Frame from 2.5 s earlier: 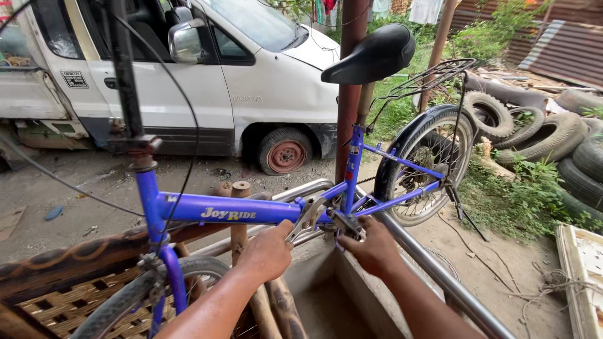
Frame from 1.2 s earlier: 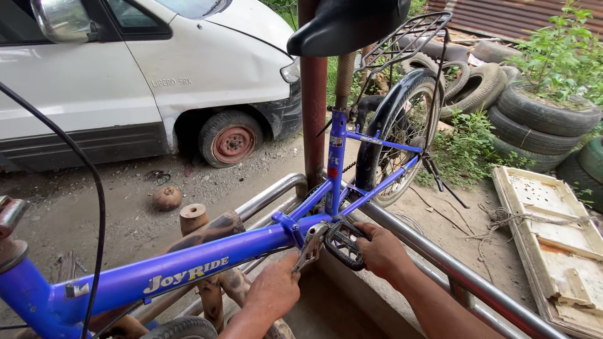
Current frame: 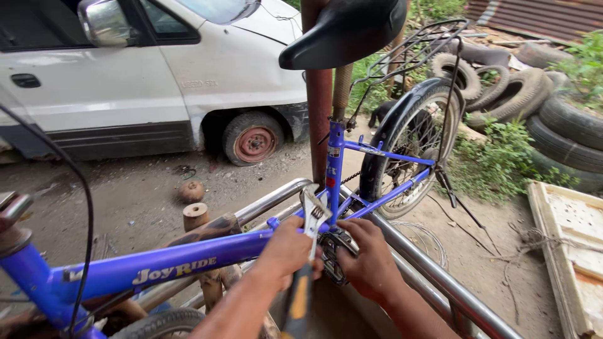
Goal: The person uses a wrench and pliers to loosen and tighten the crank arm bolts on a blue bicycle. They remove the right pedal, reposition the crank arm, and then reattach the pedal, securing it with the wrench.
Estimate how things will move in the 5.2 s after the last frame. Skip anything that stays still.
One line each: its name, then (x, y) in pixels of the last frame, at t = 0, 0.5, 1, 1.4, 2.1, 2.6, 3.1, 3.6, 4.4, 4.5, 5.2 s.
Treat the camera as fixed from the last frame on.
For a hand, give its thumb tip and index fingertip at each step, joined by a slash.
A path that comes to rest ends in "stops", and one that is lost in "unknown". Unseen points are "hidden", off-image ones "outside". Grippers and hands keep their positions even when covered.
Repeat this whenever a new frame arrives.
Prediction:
adjustable wrench with black and orange handle: (306, 259) (356, 254) (385, 213) (380, 221) (368, 207) (365, 208) (357, 212) (360, 210) (359, 222) (358, 215) (330, 224)
black bicycle pedal: (337, 252) (332, 260) (326, 267) (322, 272) (325, 271) (328, 271) (329, 269) (334, 271) (329, 273) stops
left hand: (312, 242)/(317, 232) (332, 225)/(325, 218) (350, 216)/(342, 218) (308, 246)/(283, 243) (320, 276)/(324, 258) (318, 267)/(313, 257) (339, 254)/(320, 255) (342, 254)/(297, 250) (322, 267)/(317, 245) (321, 267)/(316, 247) (296, 205)/(301, 219)
right hand: (341, 249)/(340, 221) (346, 299)/(347, 229) (411, 201)/(391, 206) (407, 199)/(390, 205) (391, 180)/(375, 192) (380, 184)/(371, 192) (370, 193)/(364, 200) (367, 191)/(362, 200) (366, 204)/(359, 210) (367, 198)/(366, 205) (345, 214)/(329, 215)

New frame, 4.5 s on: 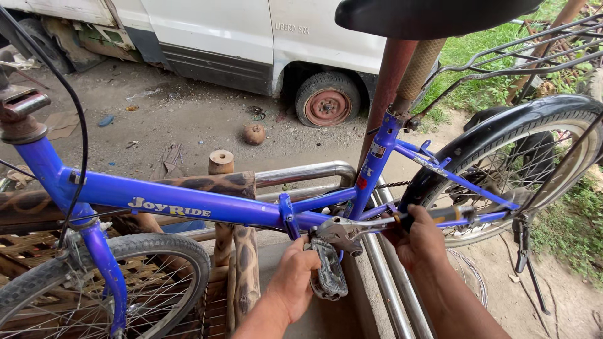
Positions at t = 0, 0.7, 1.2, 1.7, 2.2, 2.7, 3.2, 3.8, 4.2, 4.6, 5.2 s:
adjustable wrench with black and orange handle: (393, 222) (346, 221) (230, 264) (270, 268) (270, 252) (280, 250) (288, 249) (292, 251) (268, 253) (247, 265) (245, 287)
black bicycle pedal: (327, 269) (329, 266) (330, 264) (319, 260) (321, 252) (325, 250) (321, 255) (325, 254) (299, 250) (314, 267) hidden
left hand: (319, 260)/(327, 237) (315, 186)/(317, 202) (253, 223)/(256, 233) (276, 271)/(269, 269) (281, 254)/(272, 249) (290, 255)/(274, 254) (294, 253)/(279, 255) (295, 257)/(291, 249) (276, 261)/(275, 250) (252, 279)/(273, 227) (261, 298)/(269, 298)
right hand: (412, 208)/(408, 214) (368, 217)/(350, 211) (353, 286)/(367, 281) (317, 259)/(328, 252) (322, 263)/(332, 251) (321, 260)/(329, 253) (319, 269)/(328, 246) (325, 269)/(331, 257) (298, 259)/(312, 230) (261, 266)/(268, 248) (263, 279)/(270, 262)

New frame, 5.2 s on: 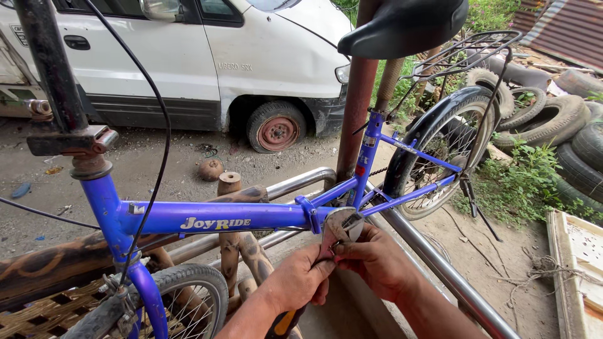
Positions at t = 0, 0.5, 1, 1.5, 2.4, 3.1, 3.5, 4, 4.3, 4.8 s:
adjustable wrench with black and orange handle: (318, 261) (323, 258) (327, 255) (312, 254) (312, 251) (314, 243) (287, 236) (312, 250) (310, 240) (318, 234)
left hand: (335, 263)/(338, 264) (338, 259)/(335, 267) (342, 256)/(339, 265) (319, 259)/(311, 261) (311, 256)/(307, 254) (307, 251)/(305, 244) (302, 237)/(304, 231) (314, 253)/(308, 255) (319, 240)/(312, 243) (333, 234)/(323, 240)
right hand: (335, 246)/(332, 234) (337, 252)/(339, 228) (342, 244)/(342, 224) (351, 252)/(364, 223) (361, 253)/(359, 236) (344, 241)/(356, 224) (347, 248)/(360, 212) (388, 249)/(371, 260) (381, 246)/(370, 254) (336, 228)/(334, 221)

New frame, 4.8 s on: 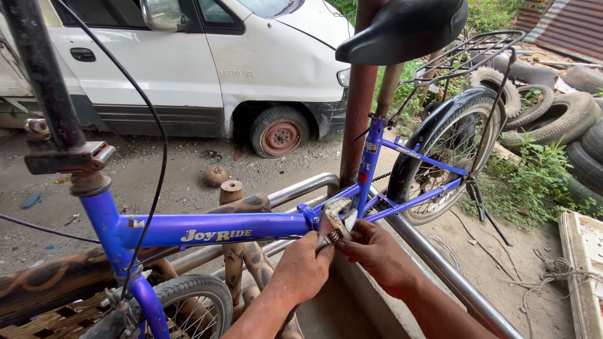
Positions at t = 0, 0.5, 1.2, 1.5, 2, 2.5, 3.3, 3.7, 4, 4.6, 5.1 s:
adjustable wrench with black and orange handle: (318, 247) (329, 257) (328, 262) (327, 263) (309, 268) (316, 264) (319, 255) (285, 259) (272, 251) (303, 233) (420, 224)
black bicycle pedal: hidden hidden hidden hidden (354, 241) (355, 243) (362, 245) (358, 242) (363, 245) stops
left hand: (334, 246)/(324, 253) (346, 258)/(340, 258) (345, 264)/(340, 269) (342, 268)/(336, 267) (308, 271)/(303, 270) (318, 264)/(313, 263) (320, 259)/(313, 258) (315, 246)/(309, 247) (313, 241)/(308, 241) (327, 236)/(332, 231) (444, 197)/(443, 204)
right hand: (337, 240)/(335, 232) (346, 246)/(342, 229) (344, 254)/(340, 233) (338, 255)/(335, 241) (351, 262)/(357, 238) (352, 263)/(352, 234) (361, 253)/(365, 222) (367, 266)/(354, 234) (366, 280)/(350, 249) (353, 222)/(342, 202) (395, 206)/(397, 200)

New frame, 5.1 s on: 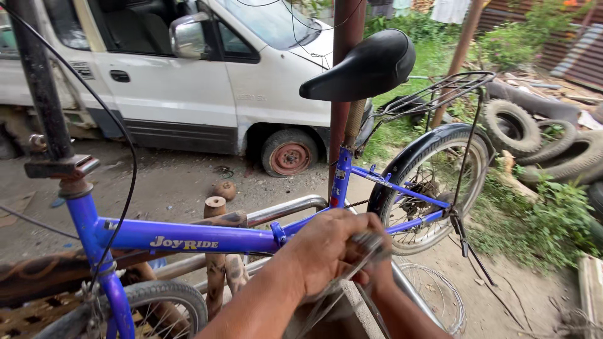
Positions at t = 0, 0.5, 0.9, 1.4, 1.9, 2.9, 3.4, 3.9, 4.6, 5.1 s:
adjustable wrench with black and orange handle: (358, 250) (391, 200) (378, 212) (371, 221) (373, 222) (376, 225) (375, 225) (375, 230) stops
black bicycle pedal: (321, 267) (327, 265) (324, 270) (328, 277) stops
left hand: (367, 226)/(373, 233) (329, 249)/(305, 242) (328, 276)/(320, 255) (322, 250)/(301, 243) (329, 251)/(316, 221) (332, 240)/(330, 236) stops
right hand: (346, 232)/(350, 226) (372, 200)/(373, 202) (368, 205)/(367, 208) (369, 213)/(369, 217) (362, 215)/(356, 221) (346, 241)/(353, 226) (347, 242)/(349, 228) (347, 244)/(343, 234) stops

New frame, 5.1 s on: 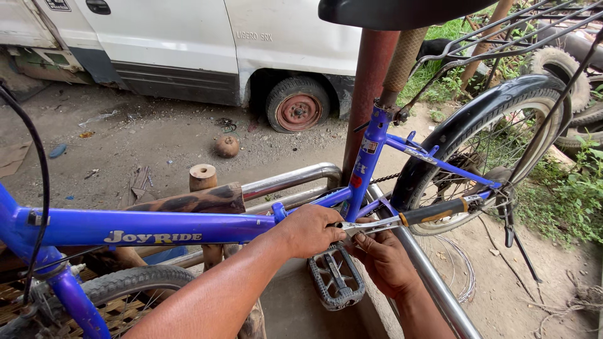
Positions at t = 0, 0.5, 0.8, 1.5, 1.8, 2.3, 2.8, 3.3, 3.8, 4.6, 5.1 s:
adjustable wrench with black and orange handle: (399, 220) (396, 217) (394, 218) (390, 216) (395, 202) (390, 230) (393, 213) (397, 214) (397, 216) (395, 220) (401, 214)
left hand: (344, 237)/(341, 230) (344, 235)/(343, 227) (327, 251)/(321, 222) (341, 263)/(307, 230) (343, 267)/(313, 241) (342, 264)/(317, 244) (344, 247)/(321, 203) (346, 235)/(336, 233) (344, 234)/(336, 234) (344, 239)/(336, 239) (339, 244)/(337, 215)
right hand: (360, 233)/(355, 219) (387, 199)/(381, 202) (382, 204)/(377, 206) (376, 203)/(375, 206) (375, 194)/(378, 197) (374, 217)/(374, 221) (376, 201)/(373, 201) (361, 234)/(361, 212) (358, 235)/(358, 214) (377, 216)/(376, 209) (407, 192)/(402, 199)

